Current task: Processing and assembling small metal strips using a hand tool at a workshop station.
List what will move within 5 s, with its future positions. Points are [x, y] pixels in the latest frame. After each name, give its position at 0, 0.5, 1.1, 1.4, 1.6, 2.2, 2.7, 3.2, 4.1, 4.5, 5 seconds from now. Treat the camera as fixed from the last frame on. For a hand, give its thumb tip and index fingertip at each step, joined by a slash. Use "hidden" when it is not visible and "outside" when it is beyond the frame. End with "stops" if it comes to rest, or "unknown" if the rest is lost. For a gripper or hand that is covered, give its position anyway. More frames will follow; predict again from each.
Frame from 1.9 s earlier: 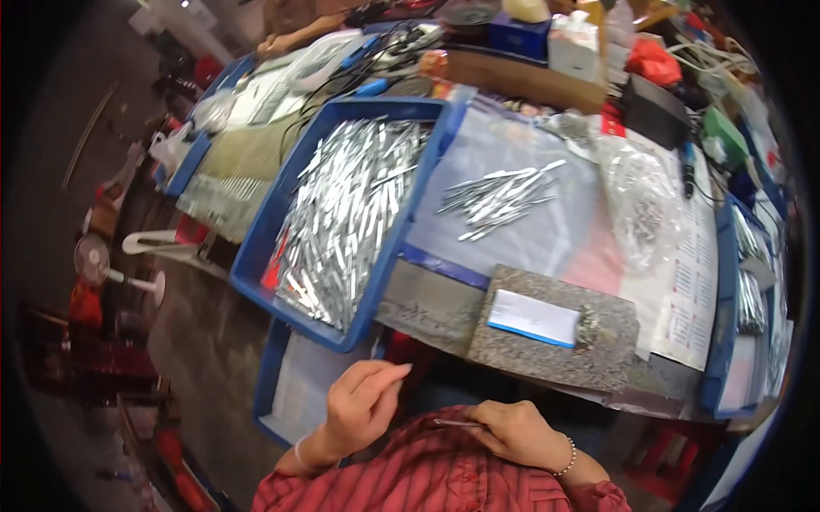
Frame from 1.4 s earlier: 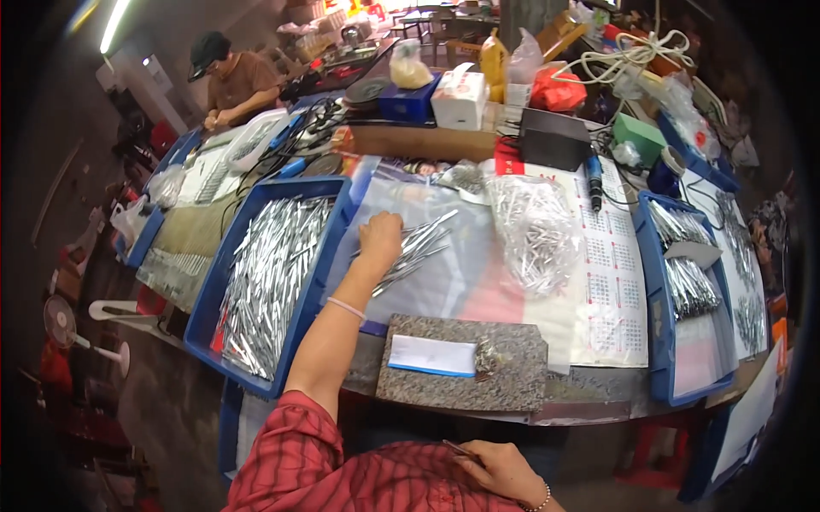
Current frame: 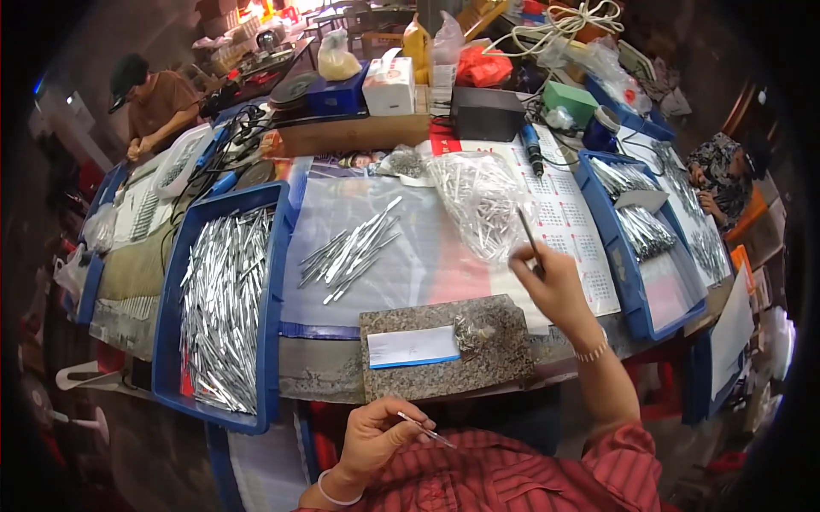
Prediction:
metal hand tool with dark handle: [532, 243] [510, 213] [526, 435] [505, 474] [490, 498] [467, 471] [471, 431] [474, 374] [519, 346] [468, 356] [441, 342]
thin silver metal strip: [427, 430] [418, 428] [449, 431] [451, 453] [444, 466] [432, 422] [406, 387] [389, 370] [420, 351] [409, 354] [397, 355]
small white insert strip: hidden hidden [462, 417] [449, 440] [442, 460] hidden hidden hidden hidden hidden hidden
left hand: [415, 428]/[421, 417] [401, 415]/[410, 408] [414, 402]/[435, 391] [420, 430]/[441, 416] [418, 448]/[438, 437] [408, 417]/[421, 413] [371, 397]/[380, 406] [359, 380]/[366, 387] [397, 368]/[400, 350] [393, 370]/[395, 354] [383, 370]/[382, 361]
right hand: [516, 269]/[518, 264] [518, 229]/[517, 217] [489, 430]/[480, 417] [478, 460]/[467, 449] [465, 481]/[457, 473] [462, 438]/[448, 427] [436, 394]/[431, 369] [422, 371]/[412, 348] [523, 342]/[490, 341] [421, 362]/[426, 349] [402, 350]/[405, 343]

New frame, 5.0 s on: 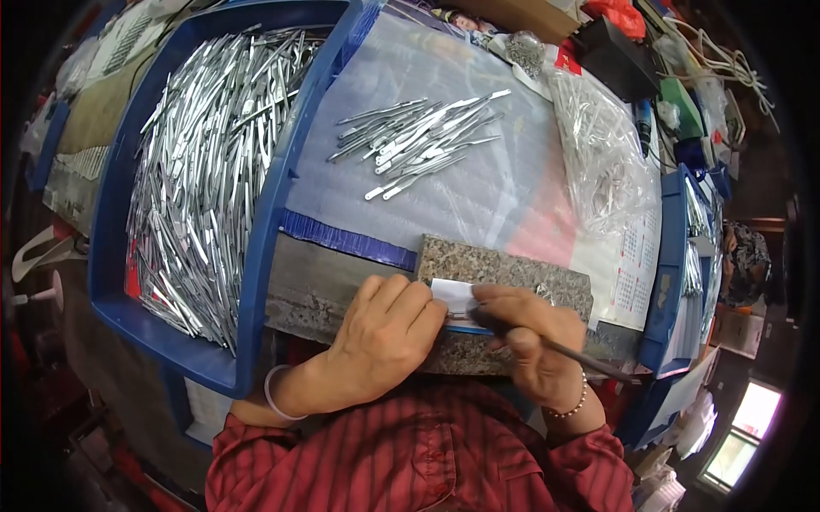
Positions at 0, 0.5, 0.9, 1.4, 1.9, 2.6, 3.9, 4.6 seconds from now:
metal hand tool with dark handle: [553, 346] [621, 383] [624, 379] [566, 360] [551, 374] hidden [480, 423] hidden
thin silver metal strip: [456, 314] [473, 314] [470, 321] [474, 388] [459, 390] hidden hidden hidden
left hand: [429, 327]/[433, 315] [432, 321]/[433, 316] [414, 331]/[423, 325] [423, 398]/[429, 398] [413, 397]/[422, 388] [191, 333]/[190, 332] [407, 98]/[407, 91] [477, 254]/[493, 218]
right hand: [496, 336]/[492, 316] [590, 373]/[563, 336] [614, 370]/[575, 348] [515, 382]/[511, 367] [498, 388]/[496, 378] [406, 425]/[395, 415] [477, 437]/[471, 426] [501, 410]/[491, 403]

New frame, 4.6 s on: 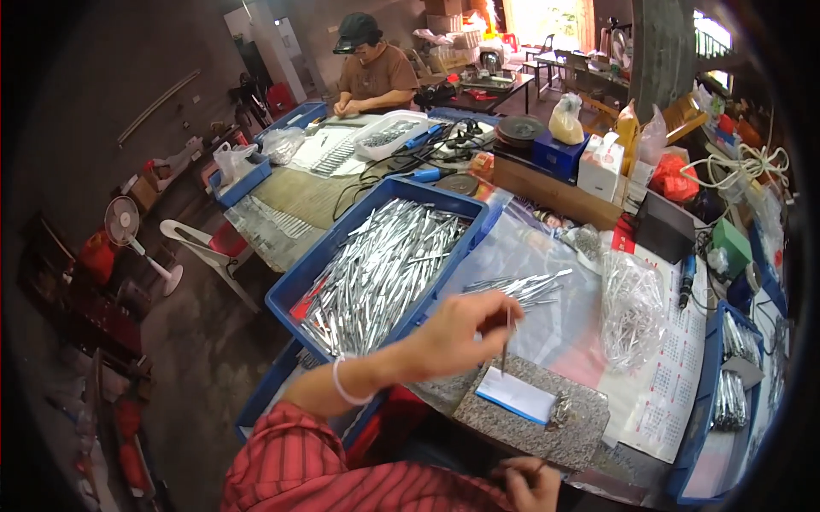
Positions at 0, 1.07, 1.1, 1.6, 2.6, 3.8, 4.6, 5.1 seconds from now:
metal hand tool with dark handle: hidden [526, 450] [526, 450] hidden hidden [589, 462] [511, 497] [510, 493]
thin silver metal strip: [506, 343] [487, 432] [486, 433] [481, 419] [501, 421] [493, 457] [497, 455] [496, 449]
small white insert strip: hidden hidden hidden hidden hidden [555, 434] [499, 448] [500, 444]
left hand: [504, 332]/[514, 318] [484, 414]/[494, 402] [482, 415]/[490, 406] [470, 392]/[476, 391] [495, 387]/[497, 390] [490, 430]/[494, 429] [494, 431]/[503, 434] [495, 431]/[502, 435]
right hand: [509, 470]/[503, 462] [493, 461]/[488, 454] [494, 461]/[488, 455] unknown

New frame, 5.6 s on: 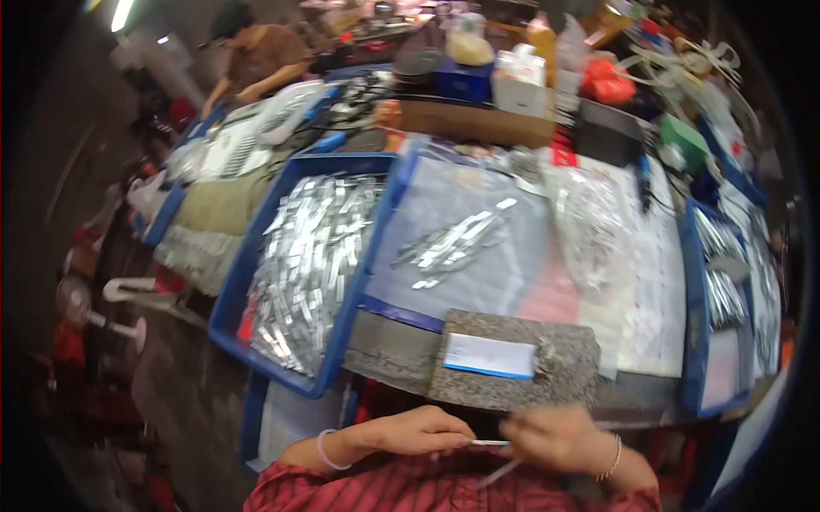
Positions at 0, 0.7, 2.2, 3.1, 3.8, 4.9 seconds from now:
metal hand tool with dark handle: [502, 471] hidden [577, 399] [500, 358] [591, 398] [499, 367]
thin silver metal strip: [488, 443] [467, 391] [445, 366] [445, 365] [494, 359] [459, 363]
left hand: [467, 444]/[476, 446] [441, 398]/[455, 401] [419, 369]/[422, 372] [420, 369]/[423, 375] [466, 370]/[478, 352] [446, 369]/[448, 359]
right hand: [519, 436]/[517, 422] [608, 297]/[608, 288] [563, 390]/[530, 380] [464, 366]/[467, 349] [604, 392]/[568, 384] [458, 364]/[467, 354]

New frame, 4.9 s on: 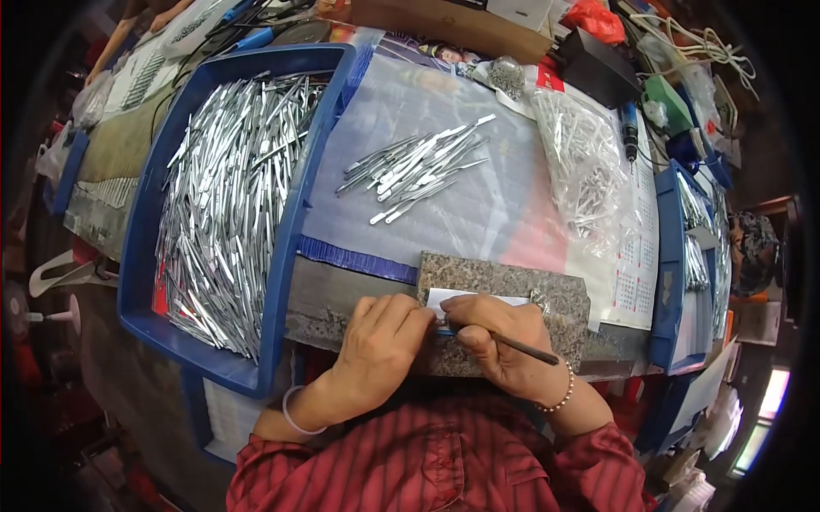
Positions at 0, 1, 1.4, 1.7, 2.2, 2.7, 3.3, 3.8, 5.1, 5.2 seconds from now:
metal hand tool with dark handle: [504, 339] [553, 330] [586, 353] [572, 358] [566, 370] [518, 396] [449, 414] hidden [489, 414] [487, 417]
thin silver metal strip: [439, 325] [460, 317] [490, 366] [487, 378] [484, 385] [445, 419] hidden hidden hidden hidden
left hand: [422, 332]/[425, 321] [419, 325]/[424, 318] [431, 368]/[437, 366] [440, 384]/[445, 379] [439, 392]/[448, 381] [413, 428]/[413, 421] [206, 334]/[205, 338] [197, 376]/[194, 372] [477, 103]/[464, 101] [477, 92]/[466, 90]
right hand: [449, 336]/[459, 322] [524, 322]/[521, 310] [571, 356]/[547, 348] [526, 377]/[524, 366] [521, 384]/[520, 375] [479, 414]/[476, 405] [430, 424]/[420, 415] [426, 425]/[422, 415] [494, 432]/[491, 418] [493, 432]/[490, 419]

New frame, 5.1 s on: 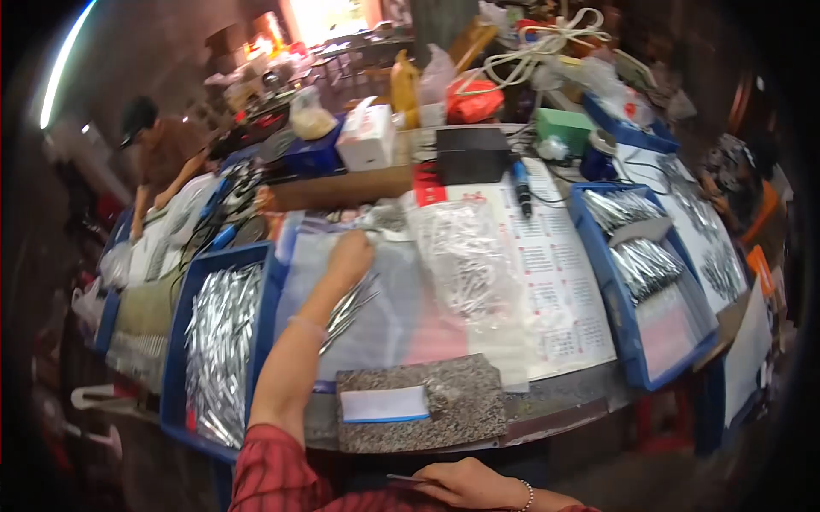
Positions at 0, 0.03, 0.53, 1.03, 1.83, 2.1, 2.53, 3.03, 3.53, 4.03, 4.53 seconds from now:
metal hand tool with dark handle: [413, 479] [411, 481] [462, 438] [456, 369] [446, 287] [476, 261] [443, 445] [464, 458] [441, 482] [424, 501] [388, 508]
thin silver metal strip: hidden hidden hidden [387, 479] [360, 479] [376, 477] [404, 485] [390, 464] [386, 465] [382, 458] [371, 473]
small white insert strip: hidden hidden hidden hidden hidden hidden [399, 450] [409, 458] [389, 458] [386, 460] hidden
left hand: [374, 247]/[367, 248] [366, 240]/[361, 241] [398, 449]/[378, 429] [366, 468]/[377, 455] [350, 467]/[353, 462] [359, 456]/[365, 453] [386, 448]/[393, 446] [388, 455]/[393, 449] [364, 446]/[380, 442] [370, 450]/[381, 449] [360, 473]/[372, 478]
right hand: [420, 492]/[417, 482] [418, 493]/[417, 483] [431, 454]/[420, 433] [423, 488]/[420, 484] [480, 293]/[475, 291] [491, 282]/[493, 278] [420, 460]/[413, 451] [427, 468]/[424, 459] [415, 471]/[402, 461] [409, 481]/[391, 465] [396, 484]/[385, 468]

